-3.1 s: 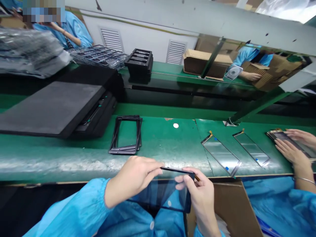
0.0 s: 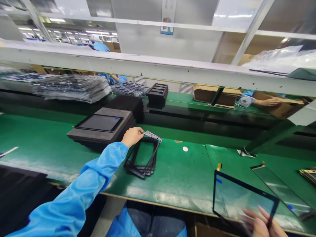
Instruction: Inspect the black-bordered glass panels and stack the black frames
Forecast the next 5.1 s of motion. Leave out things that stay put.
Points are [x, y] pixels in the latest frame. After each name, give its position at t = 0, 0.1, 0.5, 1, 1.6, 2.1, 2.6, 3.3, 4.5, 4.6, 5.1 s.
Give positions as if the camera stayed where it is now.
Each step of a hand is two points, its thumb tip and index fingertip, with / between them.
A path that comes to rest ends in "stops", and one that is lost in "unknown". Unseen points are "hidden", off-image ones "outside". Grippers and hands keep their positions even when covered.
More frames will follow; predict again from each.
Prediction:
black-bordered glass panel: hidden [227, 198] [198, 205] [190, 211] [190, 212] [185, 202] [184, 202] [182, 205] [178, 216] [174, 207] [175, 197]
black plastic frame: [143, 153] [145, 156] [169, 170] [180, 196] [181, 195] [183, 199] [182, 202] [181, 202] [178, 216] [174, 207] [175, 196]
left hand: [144, 135]/[143, 133] [146, 134]/[145, 133] [163, 153]/[166, 144] [169, 169]/[174, 159] [169, 168]/[173, 160] [172, 171]/[174, 160] [171, 171]/[172, 160] [171, 170]/[171, 160] [177, 196]/[187, 185] [172, 185]/[176, 179] [165, 175]/[161, 170]

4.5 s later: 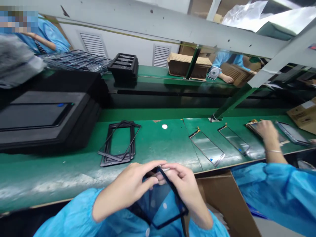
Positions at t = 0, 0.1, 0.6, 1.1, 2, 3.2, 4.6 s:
black-bordered glass panel: [160, 197] [156, 190] [156, 179] [156, 180] [158, 191] [161, 181] [114, 180]
black plastic frame: [160, 197] [156, 190] [156, 179] [156, 180] [158, 191] [161, 181] [114, 180]
left hand: [158, 177]/[167, 163] [152, 169]/[156, 161] [142, 161]/[138, 156] [138, 161]/[134, 150] [156, 166]/[160, 165] [149, 163]/[146, 155] [83, 152]/[78, 137]
right hand: [167, 171]/[161, 169] [174, 169]/[167, 173] [187, 162]/[182, 167] [184, 167]/[182, 163] [185, 163]/[175, 164] [190, 167]/[187, 162] [175, 147]/[172, 145]

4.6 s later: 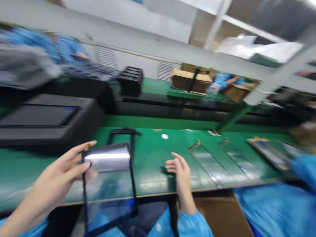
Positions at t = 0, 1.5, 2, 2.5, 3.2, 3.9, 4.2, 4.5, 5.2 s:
black-bordered glass panel: [109, 188] hidden hidden [66, 96] stops
black-bordered glass panel: [207, 164] [201, 165] [192, 185] [164, 199] [174, 202] [169, 200] [162, 201] [161, 199] [157, 193]
black plastic frame: [109, 188] hidden hidden [66, 96] stops
black plastic frame: hidden [116, 149] [151, 167] [156, 193] [153, 195] [158, 201] [160, 199] [160, 198] [159, 195]
left hand: [83, 155]/[79, 140] [129, 123]/[124, 123] [143, 147]/[144, 137] [143, 166]/[146, 153] [140, 166]/[148, 158] [147, 174]/[151, 160] [147, 173]/[149, 158] stops
right hand: [173, 158]/[170, 155] [196, 179]/[200, 167] [202, 194]/[210, 179] [172, 196]/[180, 176] [183, 203]/[190, 182] [180, 201]/[189, 180] [175, 199]/[185, 179] [173, 198]/[183, 178] unknown

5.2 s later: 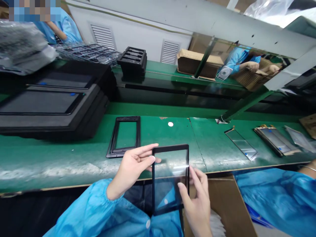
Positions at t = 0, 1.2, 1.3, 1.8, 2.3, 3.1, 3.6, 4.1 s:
black-bordered glass panel: [171, 179] [169, 179] [167, 176] [167, 177] [168, 185] [168, 193] [169, 190] [169, 176]
black plastic frame: [171, 179] [169, 179] [167, 176] [167, 177] [168, 185] [168, 193] [169, 190] [169, 176]
left hand: [157, 157]/[158, 145] [157, 158]/[154, 152] [156, 157]/[152, 151] [154, 156]/[150, 149] [165, 166]/[171, 167] [167, 165]/[169, 161] [165, 176]/[170, 163] [153, 156]/[153, 141]

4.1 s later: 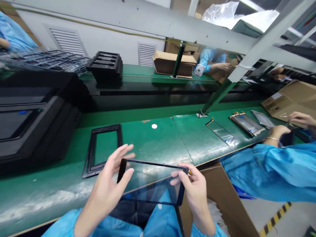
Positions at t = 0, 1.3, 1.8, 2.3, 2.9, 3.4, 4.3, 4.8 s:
black-bordered glass panel: [220, 132] [220, 132] [220, 132] [218, 134] [195, 166] [162, 193] [158, 190] [154, 190]
black-bordered glass panel: [152, 182] outside [35, 77] stops
black plastic frame: [152, 182] outside [35, 77] stops
black plastic frame: [104, 149] [104, 149] [104, 149] [124, 157] [149, 166] [156, 181] [160, 183] [163, 186]
left hand: [134, 165]/[133, 149] outside [84, 103]/[81, 101] unknown

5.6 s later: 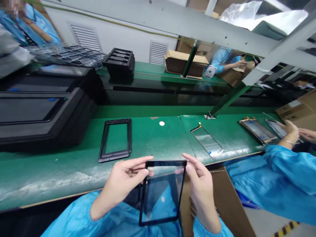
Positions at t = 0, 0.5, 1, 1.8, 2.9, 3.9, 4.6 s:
black-bordered glass panel: [162, 192] [166, 188] [163, 174] [163, 180] [165, 188] [160, 180] [131, 198]
black plastic frame: [162, 192] [162, 189] [161, 176] [158, 183] [154, 194] [158, 183] [145, 183]
left hand: [151, 169]/[153, 157] [156, 172]/[159, 156] [143, 157]/[142, 150] [151, 164]/[157, 152] [152, 166]/[155, 162] [147, 164]/[149, 146] [136, 164]/[141, 141]
right hand: [185, 162]/[182, 155] [178, 165]/[176, 164] [194, 163]/[185, 168] [185, 170]/[181, 166] [187, 163]/[176, 169] [186, 167]/[184, 164] [175, 159]/[168, 150]

